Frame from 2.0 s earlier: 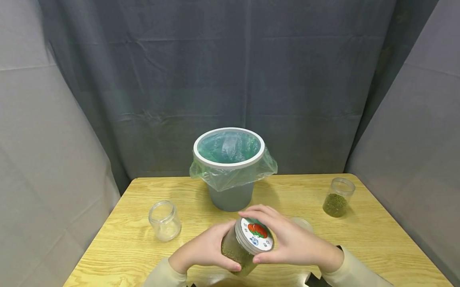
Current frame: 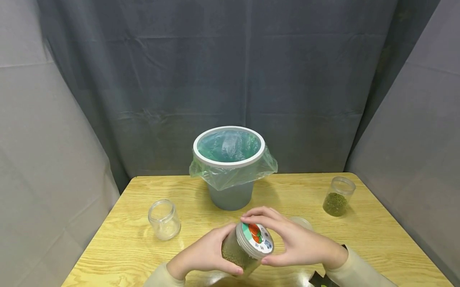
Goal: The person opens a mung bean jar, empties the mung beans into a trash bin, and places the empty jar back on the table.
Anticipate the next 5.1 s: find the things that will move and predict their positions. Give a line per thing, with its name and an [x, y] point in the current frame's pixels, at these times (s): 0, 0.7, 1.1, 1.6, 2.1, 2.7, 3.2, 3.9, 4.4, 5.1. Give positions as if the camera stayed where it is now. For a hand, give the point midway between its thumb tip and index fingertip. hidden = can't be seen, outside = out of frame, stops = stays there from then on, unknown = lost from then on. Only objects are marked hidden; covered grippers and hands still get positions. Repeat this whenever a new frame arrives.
clear plastic jar of mung beans: [243, 248] [239, 232] [239, 233] [241, 237] [241, 236] [242, 237] stops
jar lid with tomato label: [257, 238] [254, 224] [254, 225] [255, 230] [255, 228] [257, 231] [258, 236] stops
left hand: [254, 245] [250, 233] [249, 232] [250, 235] [250, 236] [251, 237] stops
right hand: [257, 236] [256, 220] [255, 222] [260, 229] [257, 223] [257, 228] [261, 238] [257, 228] [260, 236] [259, 230]

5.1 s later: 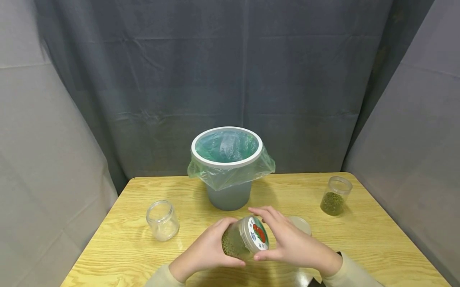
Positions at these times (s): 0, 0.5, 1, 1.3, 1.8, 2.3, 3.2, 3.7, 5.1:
clear plastic jar of mung beans: [241, 240] [241, 240] [240, 241] [239, 239] [234, 236] [228, 234] [221, 234] [219, 234] [212, 224]
jar lid with tomato label: [257, 234] [258, 234] [259, 238] [264, 232] [275, 225] [290, 229] [322, 234] [327, 236] [331, 238]
left hand: [250, 239] [251, 238] [251, 241] [249, 237] [243, 234] [236, 234] [230, 234] [228, 234] [222, 223]
right hand: [257, 230] [256, 233] [258, 238] [262, 231] [274, 223] [286, 226] [319, 230] [325, 232] [320, 214]

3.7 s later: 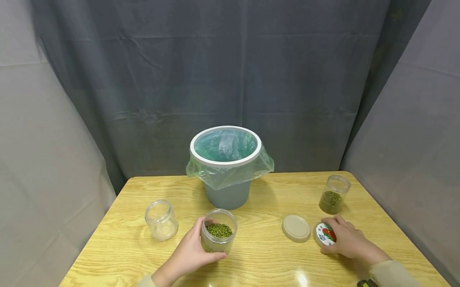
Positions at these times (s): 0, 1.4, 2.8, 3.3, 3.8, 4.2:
clear plastic jar of mung beans: [218, 234] [211, 223] [200, 190] [200, 177] [200, 167] [198, 162]
left hand: [227, 233] [221, 222] [210, 190] [209, 179] [206, 167] [204, 161]
right hand: [324, 230] [318, 212] [297, 166] [287, 155] [276, 151] [271, 148]

